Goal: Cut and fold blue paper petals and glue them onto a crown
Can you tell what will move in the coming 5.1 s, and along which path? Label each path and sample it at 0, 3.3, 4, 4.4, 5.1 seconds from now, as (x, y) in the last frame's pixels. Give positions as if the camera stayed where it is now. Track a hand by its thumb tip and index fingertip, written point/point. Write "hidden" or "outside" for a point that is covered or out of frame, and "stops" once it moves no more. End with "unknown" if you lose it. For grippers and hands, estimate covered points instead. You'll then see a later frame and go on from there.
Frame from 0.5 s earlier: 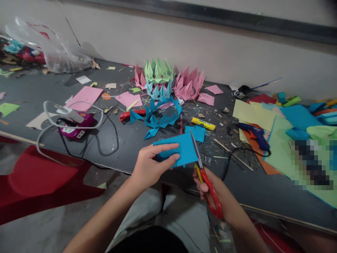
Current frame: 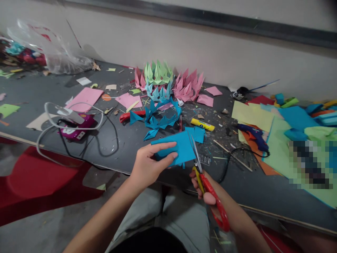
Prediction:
red and yellow scissors: (203, 177) (211, 169) (216, 151) (222, 156) (222, 156)
stack of blue paper rectangles: (172, 149) (170, 154) (158, 157) (151, 155) (151, 155)
left hand: (174, 154)/(175, 146) (169, 156)/(169, 150) (157, 155)/(162, 152) (173, 159)/(177, 150) (173, 157)/(175, 145)
right hand: (205, 177)/(190, 177) (203, 175)/(201, 173) (212, 153)/(220, 149) (180, 155)/(186, 143) (201, 149)/(195, 145)

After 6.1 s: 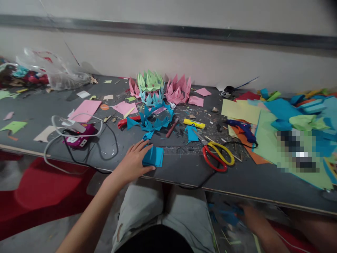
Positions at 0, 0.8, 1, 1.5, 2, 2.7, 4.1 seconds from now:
stack of blue paper rectangles: (153, 157) (159, 144) (160, 144) (160, 144) (155, 144) stops
clear plastic ruler: (182, 150) (174, 145) (175, 144) (176, 139) (182, 141) stops
left hand: (155, 167)/(154, 146) (160, 151)/(158, 138) (161, 151)/(159, 139) (159, 147)/(160, 146) (167, 167)/(168, 164) (164, 163)/(166, 162) (163, 168)/(165, 162)
right hand: (236, 211)/(230, 208) (176, 153)/(172, 146) (175, 147)/(173, 144) (172, 149)/(172, 144) (182, 164)/(177, 165) (178, 159)/(181, 162) (168, 174)/(165, 168)

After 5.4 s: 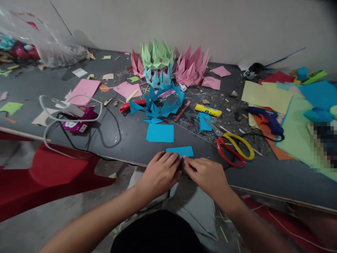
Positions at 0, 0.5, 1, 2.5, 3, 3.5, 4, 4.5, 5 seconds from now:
blue paper petal sheet: (180, 153) (179, 152) (183, 153) (183, 154) (183, 155) (184, 155) (183, 156) (183, 159) (186, 156)
left hand: (179, 171)/(181, 159) (171, 163)/(170, 159) (174, 156)/(179, 155) (177, 144)/(177, 142) (178, 148)/(181, 146) (180, 150)/(181, 147) (179, 151)/(180, 149) (182, 152)/(183, 148) (182, 157)/(183, 149)
right hand: (187, 162)/(183, 159) (195, 155)/(197, 163) (194, 147)/(193, 150) (188, 142)/(189, 144) (189, 150)/(183, 146) (189, 151)/(181, 147) (188, 151)/(182, 148) (187, 150)/(183, 148) (190, 156)/(188, 157)

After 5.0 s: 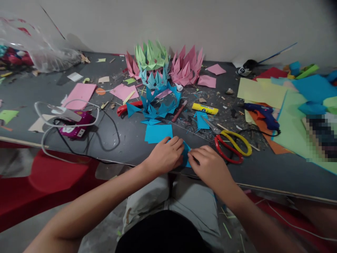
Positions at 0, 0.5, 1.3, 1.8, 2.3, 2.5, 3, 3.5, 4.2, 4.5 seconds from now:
blue paper petal sheet: (186, 155) (183, 155) (186, 157) (189, 145) (183, 156) (183, 157) stops
left hand: (183, 156)/(183, 148) (181, 163)/(182, 148) (179, 146)/(185, 140) (180, 150)/(177, 151) (177, 146)/(173, 150) (176, 148)/(172, 149) (175, 150)/(176, 150) (177, 155)/(179, 152) stops
right hand: (190, 155)/(188, 156) (184, 146)/(180, 140) (186, 147)/(184, 140) (200, 144)/(198, 140) (188, 146)/(186, 142) (187, 146)/(186, 142) (186, 151)/(182, 149) (187, 154)/(180, 151) (187, 154)/(181, 153) (187, 154)/(182, 154)

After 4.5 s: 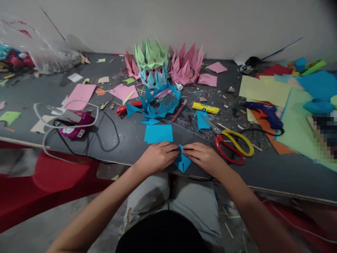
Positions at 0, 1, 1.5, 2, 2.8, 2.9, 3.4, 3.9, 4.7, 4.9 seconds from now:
blue paper petal sheet: (182, 160) (184, 159) (182, 160) (180, 159) (185, 153) (184, 152) (183, 151) (181, 152) (181, 155) (180, 155)
left hand: (177, 156)/(178, 153) (183, 161)/(181, 152) (177, 170)/(179, 156) (171, 162)/(173, 159) (178, 147)/(179, 144) (176, 148)/(176, 143) (174, 149)/(174, 141) (173, 149)/(176, 149) (171, 159)/(178, 156) (171, 160)/(177, 156)
right hand: (187, 154)/(181, 154) (189, 157)/(188, 160) (184, 150)/(178, 145) (183, 149)/(177, 145) (191, 150)/(189, 144) (191, 146)/(188, 141) (192, 153)/(187, 142) (189, 151)/(187, 151) (193, 158)/(182, 154) (193, 159)/(182, 155)

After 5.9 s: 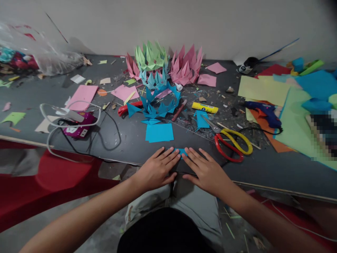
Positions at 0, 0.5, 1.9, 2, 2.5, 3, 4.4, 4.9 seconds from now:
left hand: (175, 174)/(181, 157) (173, 156)/(179, 151) (170, 151)/(171, 151) (170, 151)/(171, 151) (169, 153)/(170, 153) (173, 162)/(173, 153) (178, 158)/(177, 150) (175, 154)/(177, 153)
right hand: (183, 175)/(180, 156) (183, 163)/(180, 153) (178, 148)/(174, 149) (178, 149)/(174, 150) (180, 151)/(175, 151) (180, 152)/(174, 151) (185, 161)/(181, 149) (183, 156)/(181, 157)

